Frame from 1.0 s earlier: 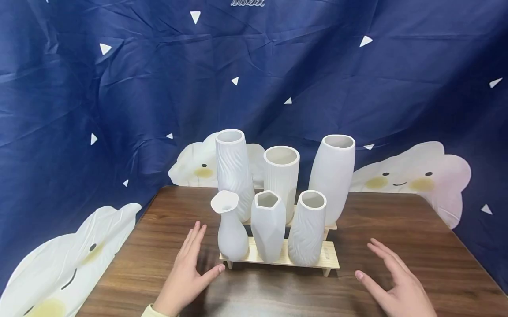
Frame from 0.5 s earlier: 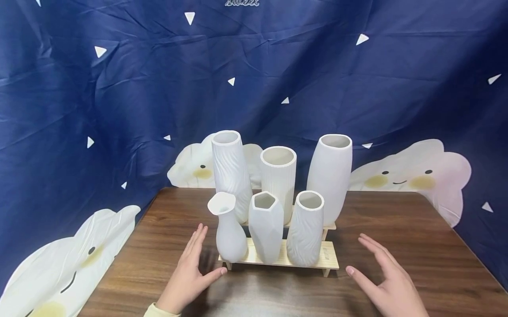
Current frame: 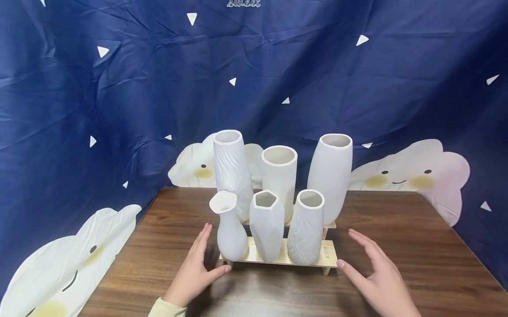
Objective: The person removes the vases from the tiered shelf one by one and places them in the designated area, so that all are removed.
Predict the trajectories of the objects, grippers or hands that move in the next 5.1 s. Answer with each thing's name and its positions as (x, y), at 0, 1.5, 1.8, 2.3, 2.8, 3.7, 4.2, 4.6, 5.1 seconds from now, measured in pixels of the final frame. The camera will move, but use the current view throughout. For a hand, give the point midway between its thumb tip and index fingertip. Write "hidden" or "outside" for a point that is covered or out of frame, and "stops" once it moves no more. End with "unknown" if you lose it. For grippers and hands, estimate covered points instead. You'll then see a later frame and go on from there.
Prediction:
short white tapered vase with leaf pattern: (306, 229) (306, 229) (306, 229) (306, 229) (306, 228) (317, 233) (330, 234) (340, 237) (365, 232)
left hand: (226, 244) (237, 246) (237, 246) (241, 246) stops
right hand: (347, 245) (323, 227) (319, 223) (314, 220) (312, 222) (322, 227) (335, 228) (345, 234) (371, 228)

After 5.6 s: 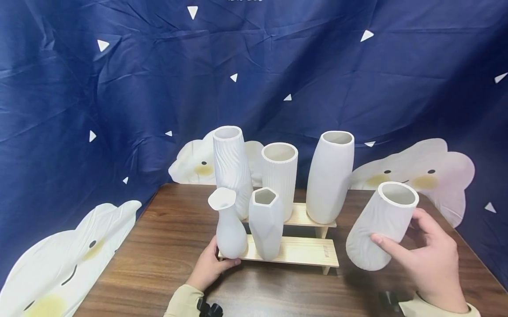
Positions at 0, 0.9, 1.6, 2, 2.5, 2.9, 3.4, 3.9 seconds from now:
short white tapered vase with leaf pattern: (382, 227) (392, 215) (397, 214) (400, 216) (400, 220) (400, 222) (405, 223) (409, 220)
right hand: (389, 224) (400, 212) (404, 208) (409, 208) (410, 210) (410, 212) (415, 215) (420, 213)

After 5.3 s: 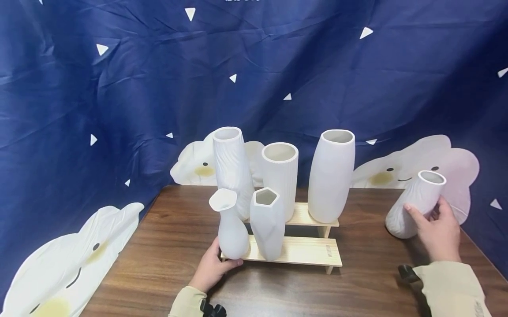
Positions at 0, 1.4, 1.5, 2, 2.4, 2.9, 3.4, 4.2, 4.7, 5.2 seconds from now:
right hand: (425, 199) (432, 203) (429, 203) (405, 206) (382, 208) (365, 212) (339, 216) (307, 218) (290, 221) (279, 220)

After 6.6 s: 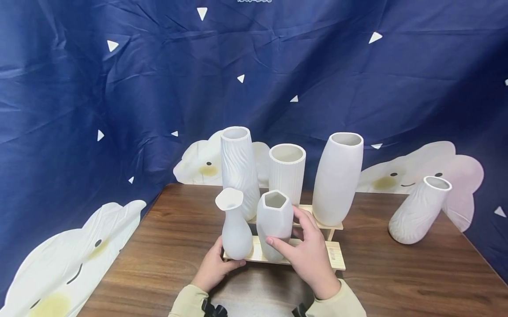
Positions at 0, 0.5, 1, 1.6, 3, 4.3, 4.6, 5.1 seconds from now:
white faceted vase with pentagonal mouth: (275, 226) (279, 227) (282, 228) (285, 231) (311, 233) (342, 225) (351, 224) (368, 220)
right hand: (280, 221) (286, 222) (289, 224) (291, 227) (320, 233) (352, 223) (361, 221) (379, 220)

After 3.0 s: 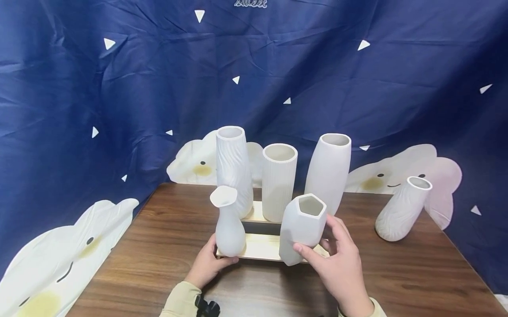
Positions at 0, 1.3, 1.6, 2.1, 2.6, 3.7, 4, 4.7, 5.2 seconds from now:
white faceted vase with pentagonal mouth: (302, 230) (331, 222) (340, 221) (356, 217) (363, 217) (388, 218) (393, 219) (400, 221) (406, 224)
right hand: (310, 228) (340, 220) (349, 218) (365, 216) (372, 216) (397, 216) (402, 218) (408, 219) (415, 222)

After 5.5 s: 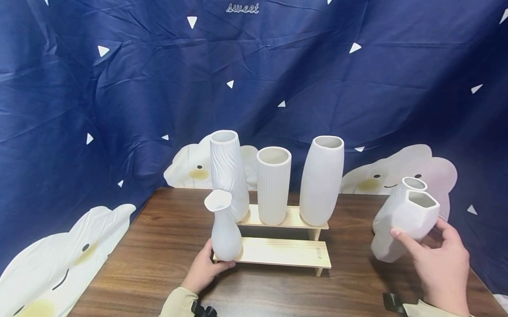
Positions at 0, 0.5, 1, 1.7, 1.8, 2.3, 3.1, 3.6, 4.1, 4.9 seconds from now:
white faceted vase with pentagonal mouth: (405, 226) (405, 227) (404, 229) (405, 229) (405, 229) (406, 230) (408, 231) (410, 231) (412, 232) (416, 232)
right hand: (414, 224) (413, 224) (416, 225) (417, 225) (417, 225) (418, 226) (421, 226) (422, 227) stops

